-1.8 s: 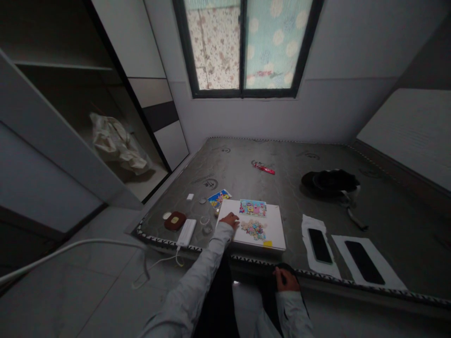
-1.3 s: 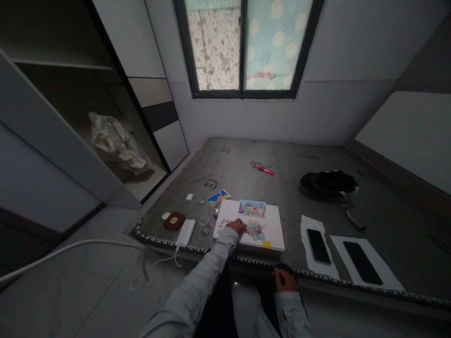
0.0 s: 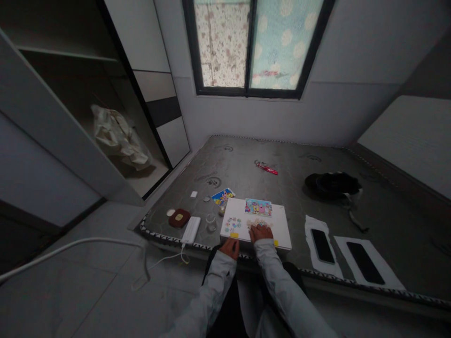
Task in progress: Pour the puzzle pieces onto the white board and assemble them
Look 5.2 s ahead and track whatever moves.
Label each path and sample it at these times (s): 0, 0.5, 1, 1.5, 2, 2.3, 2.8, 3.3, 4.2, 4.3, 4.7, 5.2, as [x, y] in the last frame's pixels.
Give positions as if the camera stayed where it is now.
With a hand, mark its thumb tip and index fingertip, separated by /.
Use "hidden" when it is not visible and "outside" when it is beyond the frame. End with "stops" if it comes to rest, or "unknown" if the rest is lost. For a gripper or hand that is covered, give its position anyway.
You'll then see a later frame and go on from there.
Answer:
small puzzle piece: [249, 228] [240, 229] [236, 231] [236, 231] [236, 231] [236, 231] hidden hidden hidden hidden hidden hidden
small puzzle piece: hidden hidden hidden [251, 227] [240, 229] [240, 231] [240, 231] [240, 231] hidden hidden hidden hidden
right hand: [251, 231]/[252, 228] [245, 227]/[246, 229] [248, 231]/[249, 228] [253, 227]/[253, 227] [243, 227]/[247, 233] [248, 223]/[251, 222] [249, 219]/[249, 220] [250, 223]/[251, 223] [251, 222]/[252, 221] [250, 223]/[250, 223] [248, 223]/[249, 222] [251, 227]/[251, 224]

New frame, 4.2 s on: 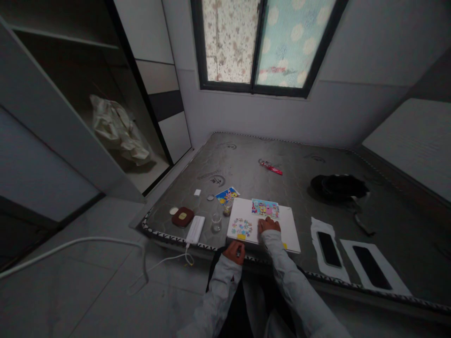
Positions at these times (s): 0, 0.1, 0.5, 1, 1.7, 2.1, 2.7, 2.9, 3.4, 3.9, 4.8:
right hand: [259, 224]/[259, 223] [258, 225]/[258, 224] [255, 224]/[256, 223] [259, 229]/[258, 226] [259, 237]/[258, 234] [259, 244]/[255, 237] [262, 244]/[260, 237] [264, 246]/[263, 239] [271, 242]/[271, 236] [270, 237]/[270, 235] [270, 247]/[264, 240]

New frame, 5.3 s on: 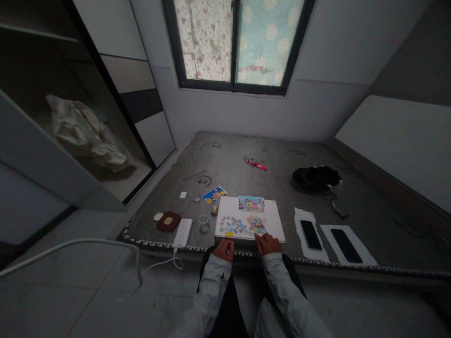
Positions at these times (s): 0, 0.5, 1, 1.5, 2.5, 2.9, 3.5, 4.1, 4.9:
right hand: [258, 239]/[256, 234] [260, 229]/[260, 230] [260, 234]/[260, 236] [258, 240]/[255, 233] [269, 234]/[268, 230] [271, 231]/[272, 232] [266, 231]/[267, 231] [270, 232]/[270, 231] [265, 230]/[266, 226]

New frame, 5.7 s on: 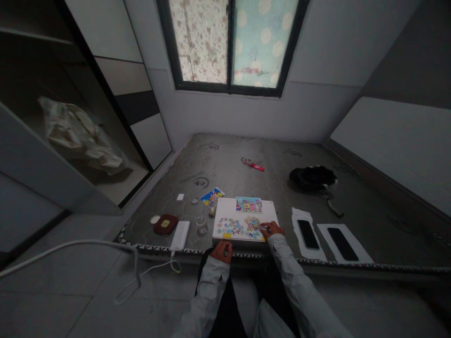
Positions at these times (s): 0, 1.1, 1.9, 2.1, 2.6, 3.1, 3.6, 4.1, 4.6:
right hand: [262, 230]/[262, 226] [265, 223]/[266, 223] [261, 221]/[262, 221] [259, 221]/[261, 222] [264, 218]/[266, 221] [260, 227]/[260, 223] [263, 226]/[262, 226] [267, 229]/[266, 228] [260, 231]/[261, 230]

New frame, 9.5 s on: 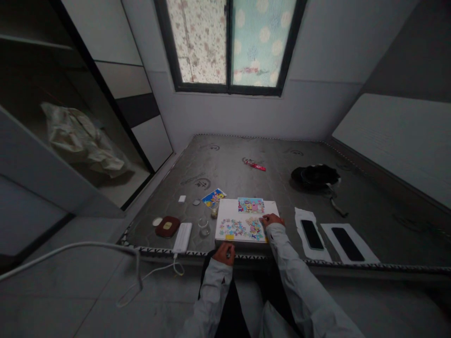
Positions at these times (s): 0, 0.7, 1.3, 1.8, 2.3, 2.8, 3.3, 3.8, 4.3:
right hand: [262, 219]/[264, 218] [262, 223]/[263, 222] [262, 228]/[261, 226] [257, 228]/[258, 229] [252, 226]/[252, 226] [251, 225]/[251, 223] [248, 222]/[249, 224] [250, 219]/[251, 222] [249, 219]/[250, 221]

